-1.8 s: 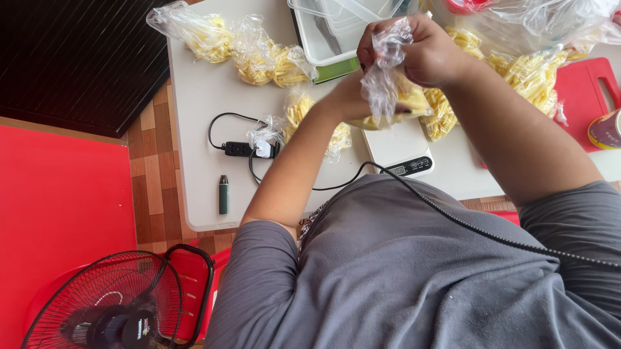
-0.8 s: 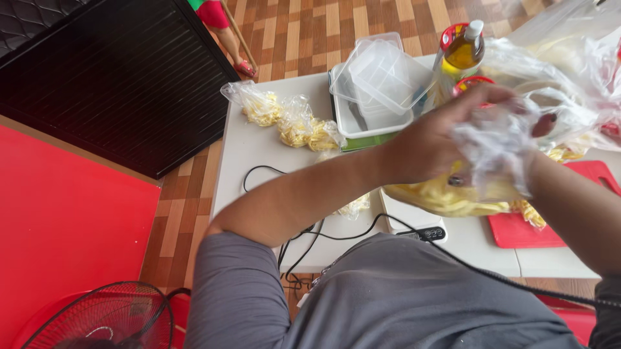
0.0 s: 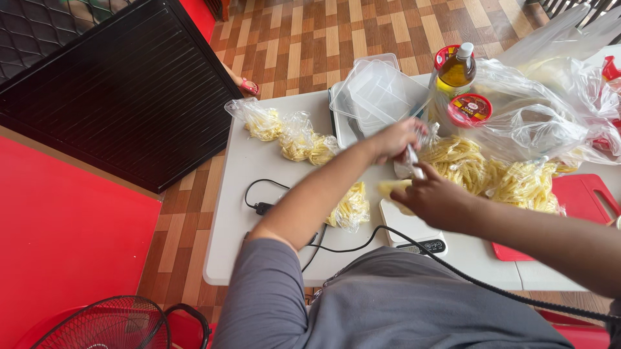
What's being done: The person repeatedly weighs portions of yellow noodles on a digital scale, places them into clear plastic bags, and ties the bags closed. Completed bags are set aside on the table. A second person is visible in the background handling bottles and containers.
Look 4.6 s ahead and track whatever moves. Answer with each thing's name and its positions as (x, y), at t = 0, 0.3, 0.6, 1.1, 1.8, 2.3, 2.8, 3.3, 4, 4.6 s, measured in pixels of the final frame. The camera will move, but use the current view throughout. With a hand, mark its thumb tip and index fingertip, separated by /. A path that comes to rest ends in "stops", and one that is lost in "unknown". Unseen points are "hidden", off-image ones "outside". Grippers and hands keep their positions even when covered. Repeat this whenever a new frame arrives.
clear plastic bag of yellow noodles: (400, 190) (409, 237) (421, 220) (399, 218) (417, 204) (415, 225) (425, 224) (425, 217) (426, 223) (409, 204)
left hand: (416, 142)/(425, 133) (405, 219)/(414, 215) (406, 230)/(411, 235) (421, 240)/(422, 244) (414, 224)/(404, 206) (415, 226)/(407, 209) (411, 233)/(403, 228) (411, 242)/(405, 239) (415, 245)/(414, 232) (411, 226)/(410, 218)
right hand: (417, 204)/(396, 196) (429, 254)/(417, 241) (468, 246)/(437, 214) (426, 258)/(434, 202) (453, 213)/(421, 199) (440, 214)/(420, 206) (412, 238)/(413, 219) (414, 239)/(413, 223) (416, 235)/(425, 222) (404, 239)/(403, 216)

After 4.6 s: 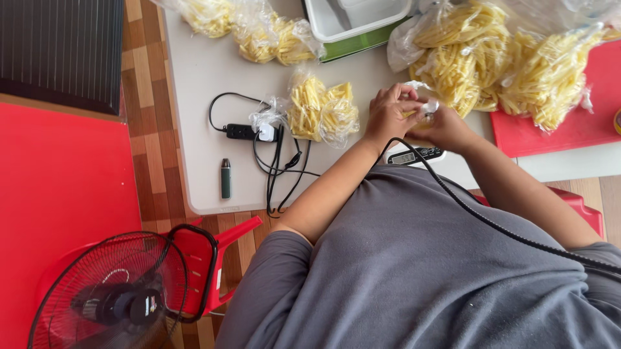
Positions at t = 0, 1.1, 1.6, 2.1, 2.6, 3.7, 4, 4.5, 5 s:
clear plastic bag of yellow noodles: (419, 105) (560, 5) stops
clear plastic bag of yellow noodles: (339, 113) (340, 105) (371, 74) (398, 61) (412, 87) (471, 116) (438, 111) (424, 110) (424, 140)
left hand: (420, 116)/(419, 107) (331, 68)/(329, 62) (326, 60)/(332, 47) outside (426, 84)/(432, 46) (514, 20)/outside outside (425, 66)/(425, 58) (421, 119)/(422, 115)
right hand: (411, 133)/(411, 103) (360, 86)/(366, 67) (422, 6)/outside outside (375, 25)/(363, 12) (493, 15)/outside (430, 54)/(406, 44) (422, 114)/(407, 93) (492, 123)/(448, 111)

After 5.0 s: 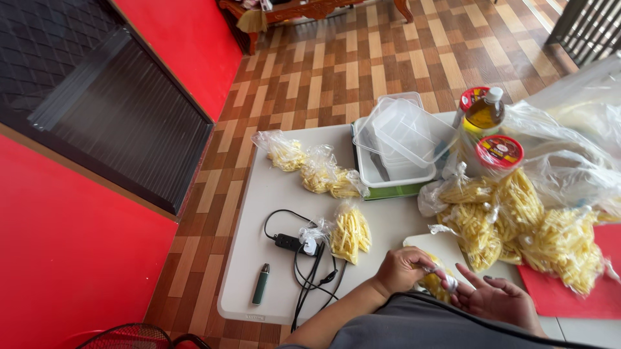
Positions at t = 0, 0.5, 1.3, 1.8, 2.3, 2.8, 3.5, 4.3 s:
clear plastic bag of yellow noodles: (434, 279) (441, 257) (442, 245) (430, 244) (425, 258) (425, 256) (426, 263) (428, 268)
left hand: (431, 268)/(431, 264) (442, 273)/(445, 269) (435, 268)/(422, 250) (426, 249)/(421, 248) (422, 262)/(415, 261) (426, 270)/(418, 267) (422, 266)/(417, 266) (424, 268)/(423, 264)
right hand: (491, 281)/(453, 266) (468, 298)/(474, 250) (463, 264)/(458, 233) (453, 245)/(440, 229) (429, 264)/(426, 252) (427, 267)/(428, 252) (427, 269)/(428, 255) (430, 270)/(433, 257)

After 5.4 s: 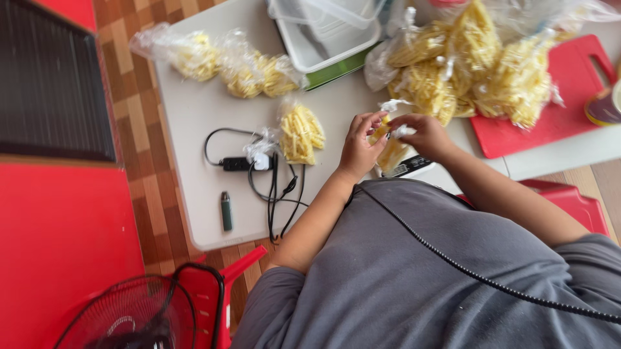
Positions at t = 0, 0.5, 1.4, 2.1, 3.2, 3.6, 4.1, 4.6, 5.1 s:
clear plastic bag of yellow noodles: (390, 147) (476, 43) (503, 50) stops
clear plastic bag of yellow noodles: (300, 132) (300, 132) (336, 111) (404, 135) (405, 118) (382, 106) (370, 79) (400, 90) (403, 126)
left hand: (385, 139)/(387, 119) (288, 136)/(281, 121) (343, 91)/(344, 59) (399, 87)/(407, 84) outside outside outside (370, 58)/(362, 49) (381, 107)/(382, 102)
right hand: (399, 141)/(392, 126) (491, 39)/(489, 34) (341, 115)/(340, 84) (471, 65)/(533, 15) (412, 11)/(408, 58) (387, 4)/outside outside (435, 45)/(436, 40) (441, 112)/(451, 108)

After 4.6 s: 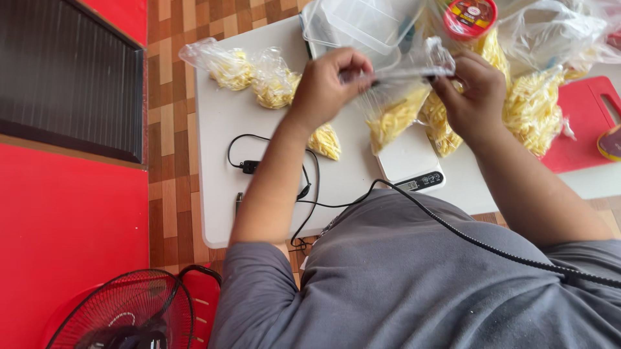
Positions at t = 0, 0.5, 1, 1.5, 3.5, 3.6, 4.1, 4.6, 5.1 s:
clear plastic bag of yellow noodles: (398, 111) (400, 148) (392, 149) (390, 151) (372, 88) (374, 86) (384, 103) (382, 107) (383, 131)
left hand: (374, 84)/(367, 76) (382, 130)/(384, 126) (379, 135)/(382, 131) (372, 137)/(379, 135) unknown
right hand: (432, 79)/(433, 74) (437, 140)/(447, 137) (412, 160)/(405, 144) (427, 142)/(430, 122) (366, 48)/(375, 48) (365, 56)/(366, 57) (380, 95)/(347, 101) (387, 91)/(353, 93) (385, 113)/(353, 119)

